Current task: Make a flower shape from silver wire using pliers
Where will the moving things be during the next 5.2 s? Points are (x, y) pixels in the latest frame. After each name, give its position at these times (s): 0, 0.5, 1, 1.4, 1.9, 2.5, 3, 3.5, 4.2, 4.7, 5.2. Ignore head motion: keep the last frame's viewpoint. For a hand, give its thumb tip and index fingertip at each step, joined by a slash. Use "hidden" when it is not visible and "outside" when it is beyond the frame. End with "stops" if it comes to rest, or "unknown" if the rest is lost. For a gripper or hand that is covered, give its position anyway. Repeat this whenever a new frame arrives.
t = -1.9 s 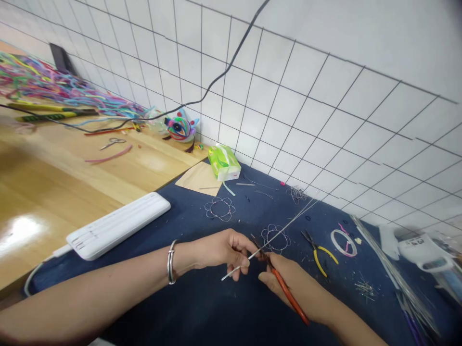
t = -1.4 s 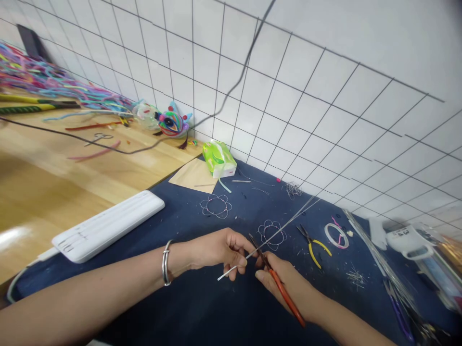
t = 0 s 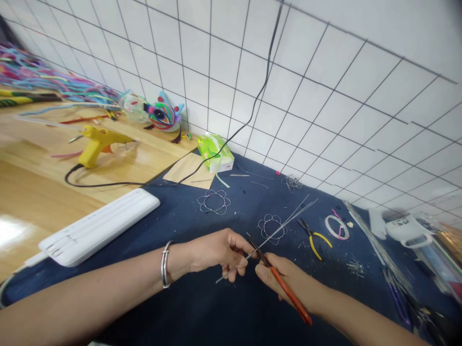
red-handled scissors: (279, 279) (276, 274) (275, 270) (305, 272) (281, 288) stops
bundle of silver wires: (264, 242) (257, 243) (249, 246) (234, 250) (221, 230) (213, 229) (237, 243) (239, 241) (243, 239) (243, 239) (238, 222)
left hand: (249, 265)/(257, 261) (247, 262)/(254, 257) (245, 258)/(252, 254) (243, 249)/(245, 246) (230, 230)/(231, 229) (221, 229)/(224, 231) (243, 242)/(244, 240) (247, 240)/(245, 238) (248, 234)/(244, 235) (249, 231)/(244, 233) (242, 217)/(238, 219)
right hand: (258, 272)/(263, 277) (263, 277)/(260, 280) (256, 272)/(259, 275) (284, 270)/(284, 270) (277, 290)/(274, 273) (281, 295)/(274, 274) (277, 268)/(269, 269) (250, 230)/(249, 233) (252, 225)/(250, 230) (252, 222)/(251, 229) (275, 193)/(275, 195)

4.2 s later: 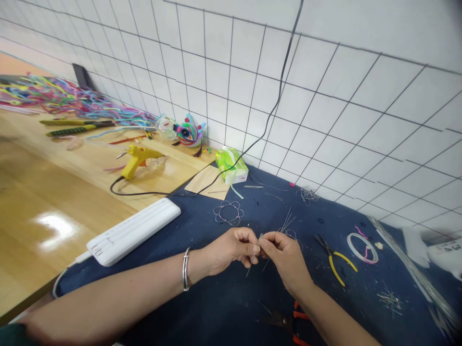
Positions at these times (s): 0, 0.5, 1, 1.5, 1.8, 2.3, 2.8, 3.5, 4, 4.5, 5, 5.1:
bundle of silver wires: (255, 254) (255, 254) (250, 236) (251, 238) (249, 237) (246, 236) (248, 235) (248, 235) (249, 235) (252, 229) (253, 233) (253, 235)
bunch of long silver wire pieces: (286, 224) (286, 224) (286, 224) (286, 224) (286, 224) (286, 224) (286, 224) (273, 243) (272, 232) (266, 233) hidden hidden
short silver wire piece: hidden hidden (276, 211) (267, 191) (263, 177) (258, 183) (273, 197) stops
left hand: (261, 248)/(256, 249) (261, 246)/(257, 247) (254, 230)/(251, 233) (254, 231)/(251, 234) (253, 230)/(250, 234) (251, 229)/(249, 233) (254, 229)/(252, 232) (254, 231)/(252, 232) (253, 231)/(252, 233) (253, 232)/(250, 233) (254, 240)/(257, 240) (254, 242)/(257, 243)
right hand: (265, 240)/(262, 245) (265, 236)/(263, 243) (289, 206)/(289, 208) (276, 186)/(278, 187) (268, 177)/(268, 179) (264, 188)/(265, 190) (295, 224)/(285, 223) (287, 222)/(288, 227) (296, 219)/(295, 223) (282, 217)/(288, 229) (260, 217)/(270, 226) (259, 219)/(265, 227)

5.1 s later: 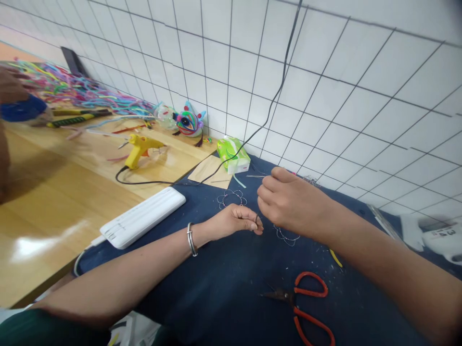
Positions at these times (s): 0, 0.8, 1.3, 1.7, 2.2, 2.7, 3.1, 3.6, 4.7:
red-handled scissors: (298, 301) (298, 301) (298, 301) (298, 301) (298, 301) (298, 301) (298, 301) (305, 307) (303, 284)
bundle of silver wires: (258, 219) (256, 207) (268, 211) (275, 207) (259, 225) (260, 226) (272, 222) (285, 229) (273, 211)
left hand: (259, 226)/(261, 227) (256, 220)/(256, 221) (262, 229)/(263, 233) (262, 235)/(265, 237) (258, 238)/(257, 239) (259, 242)/(252, 244) (264, 242)/(265, 246) (268, 258)/(270, 258) (262, 242)/(265, 240)
right hand: (264, 204)/(270, 212) (278, 238)/(273, 236) (269, 228)/(264, 223) (264, 221)/(263, 227) (259, 229)/(258, 233) (256, 234)/(257, 240) (285, 279)/(281, 252) (316, 337)/(295, 292) (295, 288)/(286, 268)

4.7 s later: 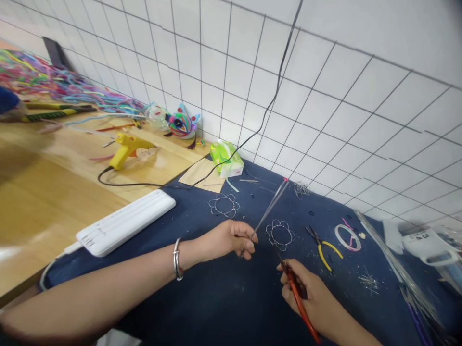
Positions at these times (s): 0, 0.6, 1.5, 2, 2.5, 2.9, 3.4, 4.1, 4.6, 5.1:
red-handled scissors: (295, 288) (280, 283) (276, 287) stops
bundle of silver wires: (266, 215) (230, 222) (263, 226) (260, 208) (262, 211) (261, 220) (261, 226) (255, 212) (258, 212) (242, 219)
single long silver wire: hidden hidden (257, 235) (250, 233) (246, 237) (248, 239) (255, 232) hidden hidden hidden
left hand: (255, 246)/(257, 244) (225, 231)/(228, 230) (234, 228)/(239, 232) (236, 225)/(239, 228) (238, 229)/(240, 231) (240, 240)/(243, 242) (241, 245)/(244, 246) (235, 236)/(237, 237) (246, 232)/(249, 234) (241, 232)/(245, 234)
right hand: (286, 294)/(278, 273) (277, 285)/(269, 265) (283, 295)/(270, 276) (265, 232)/(263, 236) (265, 231)/(263, 234) (269, 235)/(259, 234) (270, 231)/(260, 226) (286, 217)/(288, 200) (256, 225)/(253, 209) (240, 219)/(237, 223)

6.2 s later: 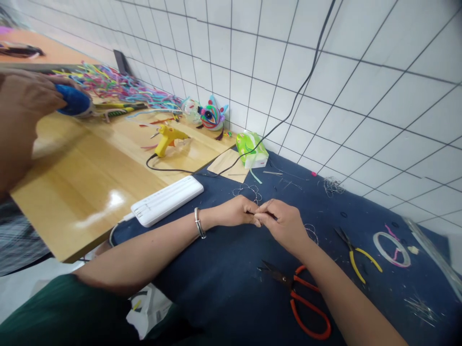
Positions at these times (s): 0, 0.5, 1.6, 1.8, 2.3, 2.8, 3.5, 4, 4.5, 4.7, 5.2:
red-handled scissors: (296, 288) (296, 288) (296, 288) (298, 291) (310, 308) (311, 286) (305, 267) (305, 267) (303, 266) stops
bundle of silver wires: (262, 213) (289, 201) (294, 215) (292, 213) (286, 206) (294, 214) (290, 228) stops
left hand: (260, 225)/(260, 225) (272, 222)/(273, 228) (273, 234)/(272, 235) (273, 233)/(273, 236) (270, 228)/(270, 231) (272, 235)/(272, 238) (273, 245)/(272, 249) (272, 244)/(272, 249) stops
right hand: (260, 214)/(257, 216) (277, 210)/(276, 212) (306, 309)/(298, 276) (320, 321)/(300, 286) (308, 314)/(297, 272) (295, 271)/(296, 257) (288, 258)/(282, 241) (288, 259)/(282, 242) (285, 257)/(281, 243) stops

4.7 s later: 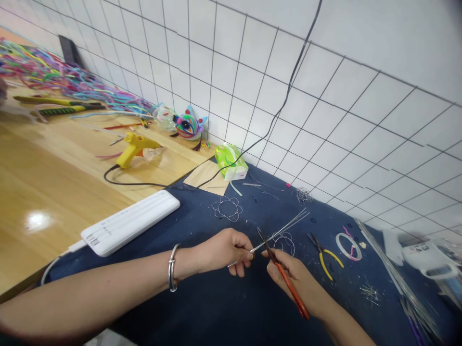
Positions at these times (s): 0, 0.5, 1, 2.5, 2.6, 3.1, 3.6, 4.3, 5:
red-handled scissors: (283, 274) (282, 273) (283, 272) (277, 264) (278, 265) (278, 267) (280, 266) (277, 261) (276, 261)
bundle of silver wires: (269, 239) (269, 238) (269, 237) (262, 233) (262, 234) (262, 236) (262, 240) (256, 241) (256, 239)
right hand: (269, 268)/(264, 254) (267, 269)/(262, 255) (269, 265)/(264, 254) (266, 257)/(262, 260) (266, 257)/(263, 260) (265, 264)/(269, 265) (264, 263)/(270, 267) (260, 262)/(265, 264) (261, 263)/(268, 261)

